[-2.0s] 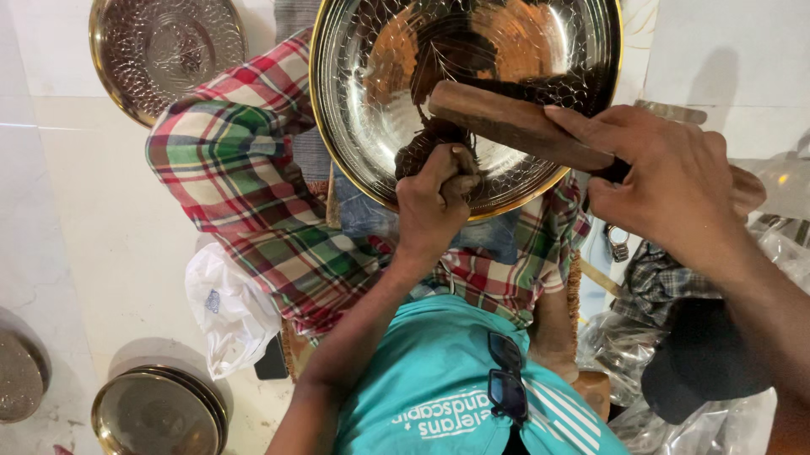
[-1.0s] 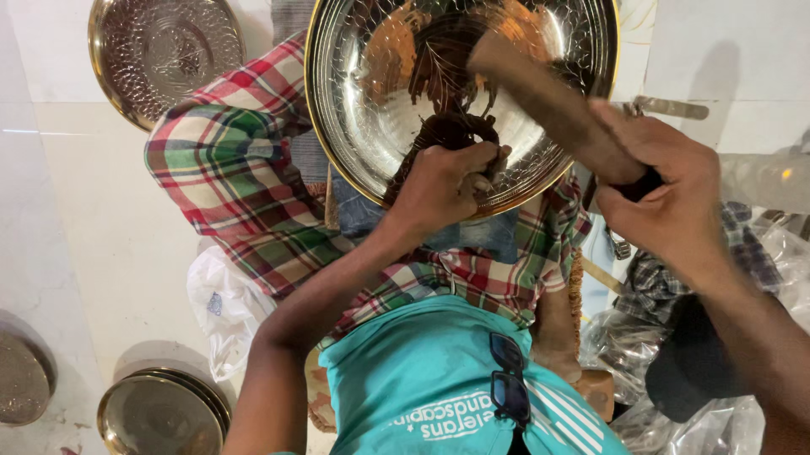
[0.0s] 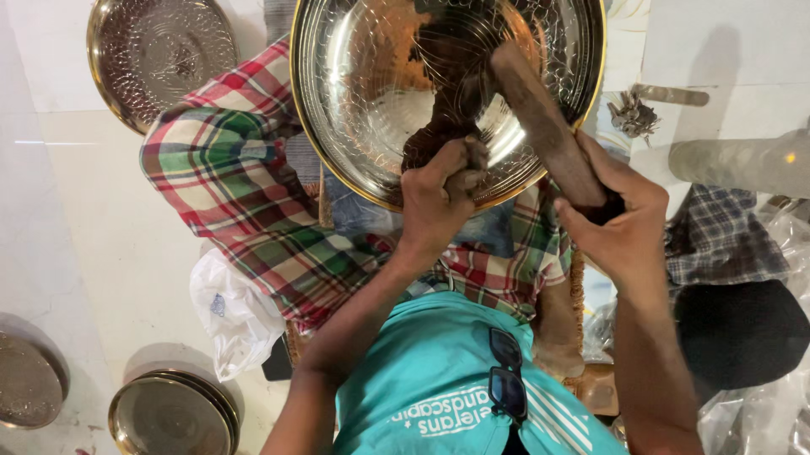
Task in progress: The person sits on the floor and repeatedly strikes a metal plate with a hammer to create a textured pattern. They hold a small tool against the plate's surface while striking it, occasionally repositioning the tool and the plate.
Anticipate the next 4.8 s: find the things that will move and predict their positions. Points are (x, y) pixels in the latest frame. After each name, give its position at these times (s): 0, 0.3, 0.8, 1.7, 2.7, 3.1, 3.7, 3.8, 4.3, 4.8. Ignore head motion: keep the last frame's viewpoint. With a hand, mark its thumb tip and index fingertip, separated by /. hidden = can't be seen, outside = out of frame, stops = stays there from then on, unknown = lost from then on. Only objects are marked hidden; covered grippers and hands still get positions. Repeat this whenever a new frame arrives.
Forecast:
wooden mallet stick: (559, 149) (541, 116) (553, 107) (581, 250) (572, 160) (564, 134) (620, 123) (582, 173) (593, 229) (565, 243)
small metal chisel: (473, 149) (466, 146) (485, 146) (522, 187) (486, 147) (482, 149) (494, 154) (500, 151) (516, 165) (511, 181)
left hand: (466, 170)/(479, 151) (459, 179)/(472, 148) (472, 179)/(487, 157) (487, 173)/(530, 180) (468, 174)/(490, 151) (466, 170)/(486, 138) (479, 174)/(506, 151) (487, 177)/(511, 155) (493, 176)/(522, 161) (487, 177)/(532, 178)
right hand: (559, 200)/(582, 133) (567, 166)/(552, 82) (594, 172)/(552, 98) (550, 275)/(592, 236) (587, 207)/(577, 129) (578, 188)/(583, 113) (604, 177)/(624, 102) (602, 204)/(613, 132) (575, 267)/(610, 217) (560, 270)/(599, 237)

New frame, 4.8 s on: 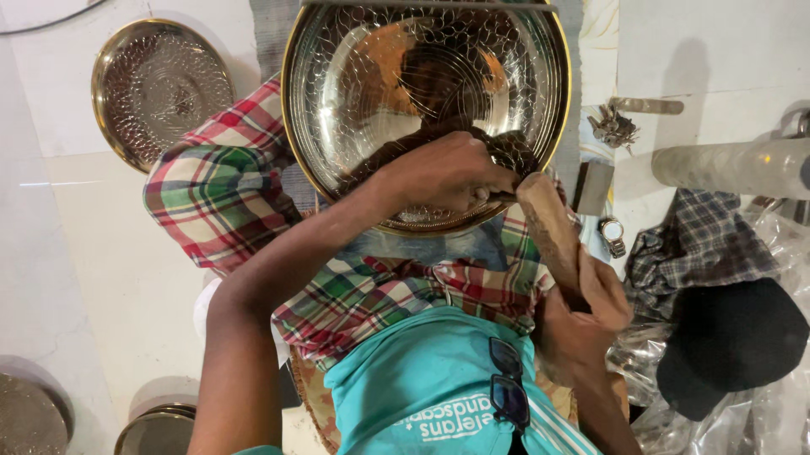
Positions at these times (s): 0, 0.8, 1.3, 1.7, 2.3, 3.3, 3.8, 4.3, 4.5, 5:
wooden mallet stick: (559, 253) (541, 141) (551, 146) outside (727, 17) (537, 202) (525, 219) (558, 226) (551, 241) (551, 239)
small metal chisel: (501, 196) (475, 162) (473, 160) (488, 198) hidden (458, 247) (438, 253) (490, 143) (491, 155) (500, 183)
left hand: (479, 193)/(521, 192) (466, 181)/(478, 153) (475, 174)/(481, 152) (499, 217)/(498, 225) (460, 294)/(462, 291) (484, 309)/(464, 214) (425, 235)/(426, 222) (476, 168)/(504, 140) (456, 172)/(504, 145) (470, 185)/(512, 176)
right hand: (557, 280)/(592, 245) (554, 176)/(543, 103) (573, 171)/(560, 115) (608, 84)/(658, 6) (641, 66)/(698, 3) (480, 253)/(496, 234) (472, 253)/(488, 247) (519, 263)/(532, 243) (520, 271)/(534, 251) (528, 275)/(558, 226)

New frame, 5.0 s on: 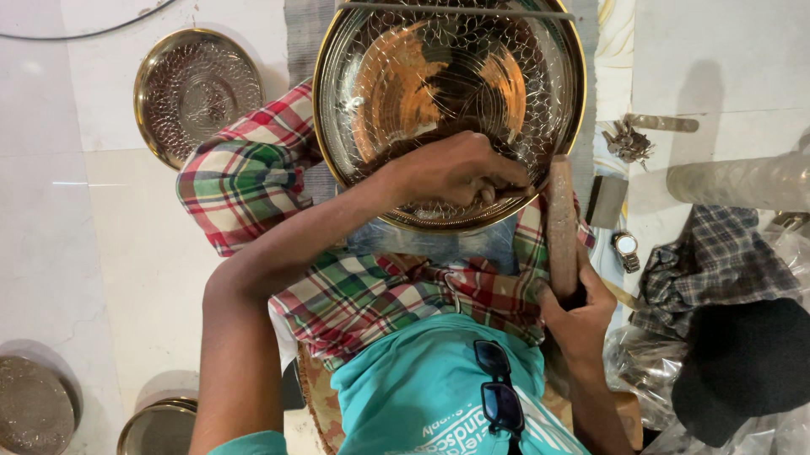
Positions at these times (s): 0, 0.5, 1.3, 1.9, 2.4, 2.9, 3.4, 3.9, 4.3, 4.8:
wooden mallet stick: (563, 250) (566, 250) (591, 150) (540, 138) (528, 136) (709, 12) (654, 16) (613, 122) (551, 257) (559, 263)
small metal chisel: (514, 191) (509, 196) (446, 188) (436, 175) (447, 162) (453, 145) (480, 148) (507, 163) (518, 190) (516, 196)
left hand: (484, 192)/(526, 184) (478, 193)/(522, 187) (445, 193)/(455, 182) (443, 192)/(442, 172) (448, 188)/(460, 168) (458, 171)/(471, 148) (463, 167)/(493, 135) (479, 174)/(522, 153) (496, 184)/(534, 187) (494, 190)/(519, 190)
right hand: (540, 286)/(571, 237) (561, 279)/(591, 235) (590, 179)/(536, 126) (554, 170)/(492, 108) (542, 183)/(483, 118) (666, 38)/(686, 10) (651, 77)/outside (576, 183)/(611, 119) (523, 286)/(554, 248) (540, 290)/(578, 254)

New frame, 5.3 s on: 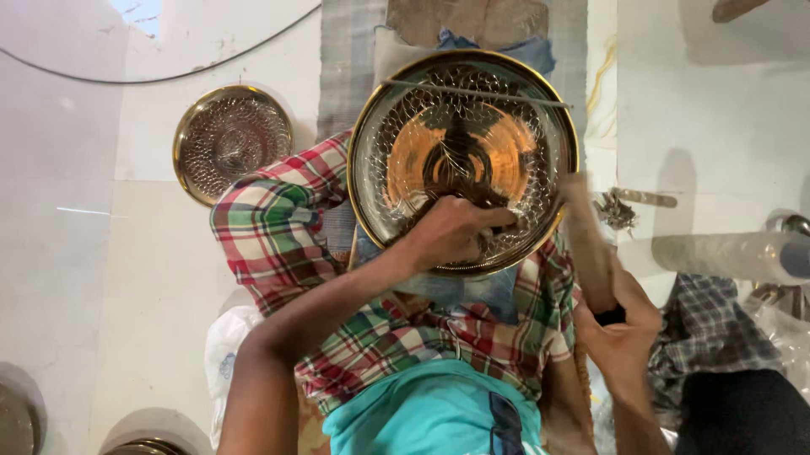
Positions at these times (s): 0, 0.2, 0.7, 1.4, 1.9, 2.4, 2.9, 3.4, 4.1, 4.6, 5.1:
wooden mallet stick: (590, 259) (585, 229) (586, 192) (556, 200) (516, 194) (515, 187) (517, 186) (540, 209) (570, 253) (595, 281) (560, 310)
small metal chisel: (504, 226) (494, 213) (483, 212) (460, 232) (455, 225) (452, 219) (462, 218) (463, 236) (493, 216) (507, 234) (494, 214)
left hand: (478, 232)/(515, 218) (478, 233)/(505, 211) (471, 235)/(489, 198) (464, 241)/(463, 214) (458, 247)/(460, 224) (455, 241)/(460, 222) (464, 241)/(470, 211) (465, 248)/(474, 214) (461, 233)/(499, 207) (480, 235)/(524, 228) (459, 225)/(500, 210)
right hand: (578, 295)/(610, 250) (587, 273)/(602, 216) (600, 247)/(614, 177) (557, 227)/(497, 184) (535, 224)/(474, 170) (538, 223)/(487, 163) (537, 220)/(487, 162) (551, 244)/(486, 194) (543, 292)/(581, 241) (566, 315)/(600, 275) (537, 339)/(576, 297)

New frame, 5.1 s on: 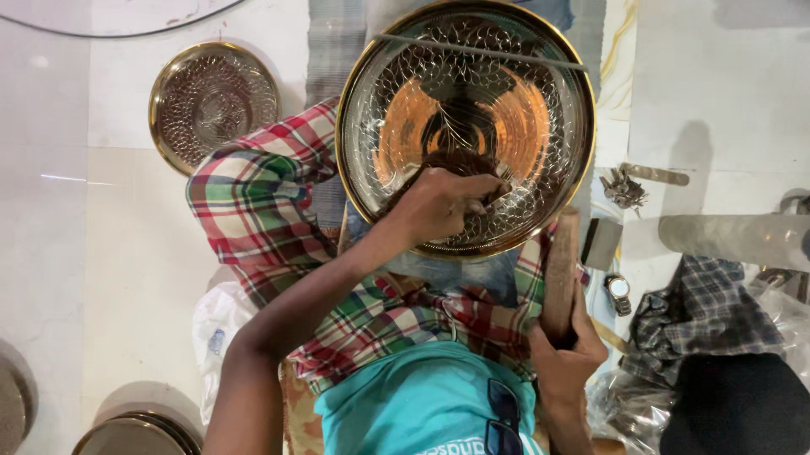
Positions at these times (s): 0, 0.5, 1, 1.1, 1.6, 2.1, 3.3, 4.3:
wooden mallet stick: (559, 291) (568, 241) (577, 181) (573, 172) (536, 161) (564, 216) (549, 282) (563, 191)
small metal chisel: (495, 191) (490, 191) (461, 191) (456, 190) (446, 193) (471, 185) (504, 183) (466, 191)
left hand: (457, 202)/(502, 186) (464, 206)/(509, 191) (457, 225)/(461, 186) (455, 224)/(456, 190) (446, 222)/(441, 191) (462, 208)/(487, 182) (487, 194)/(516, 186) (466, 205)/(480, 188)
right hand: (534, 320)/(576, 278) (573, 279)/(589, 226) (594, 222)/(556, 154) (574, 206)/(545, 140) (543, 203)/(489, 110) (574, 251)/(563, 193) (534, 310)/(570, 272) (565, 222)/(528, 169)

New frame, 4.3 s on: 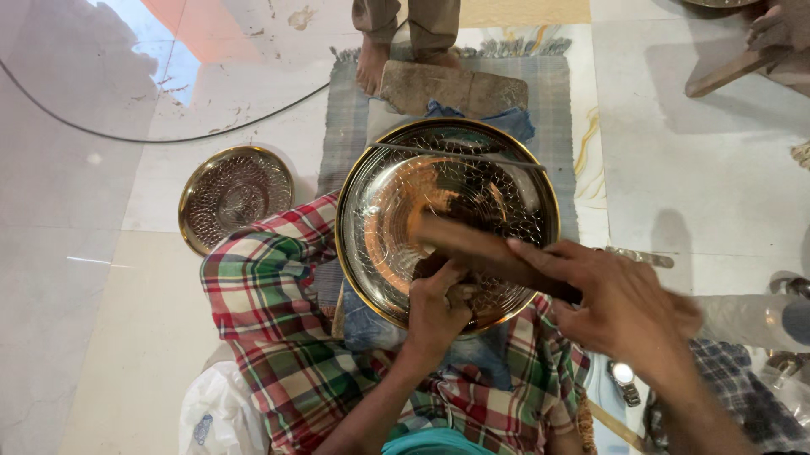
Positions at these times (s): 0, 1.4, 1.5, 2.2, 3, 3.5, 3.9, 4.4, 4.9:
wooden mallet stick: (551, 272) (595, 329) (577, 313) (534, 262) (574, 313) (543, 372) (561, 367) (580, 282) (553, 266)
small metal chisel: (461, 272) (496, 281) (486, 274) (457, 264) (479, 270) (506, 293) (507, 293) (470, 262) (453, 267)
left hand: (461, 285)/(473, 268) (469, 285)/(504, 280) (463, 290)/(491, 274) (452, 281)/(464, 261) (461, 283)/(487, 266) (478, 292)/(520, 293) (472, 288)/(517, 288) (457, 289)/(472, 268) (451, 283)/(459, 267)
right hand: (556, 301)/(516, 251) (578, 352)/(613, 306) (577, 345)/(581, 283) (538, 292)/(530, 241) (580, 347)/(576, 283) (532, 411)/(561, 365) (553, 391)/(586, 358) (592, 321)/(584, 251) (545, 301)/(509, 228)

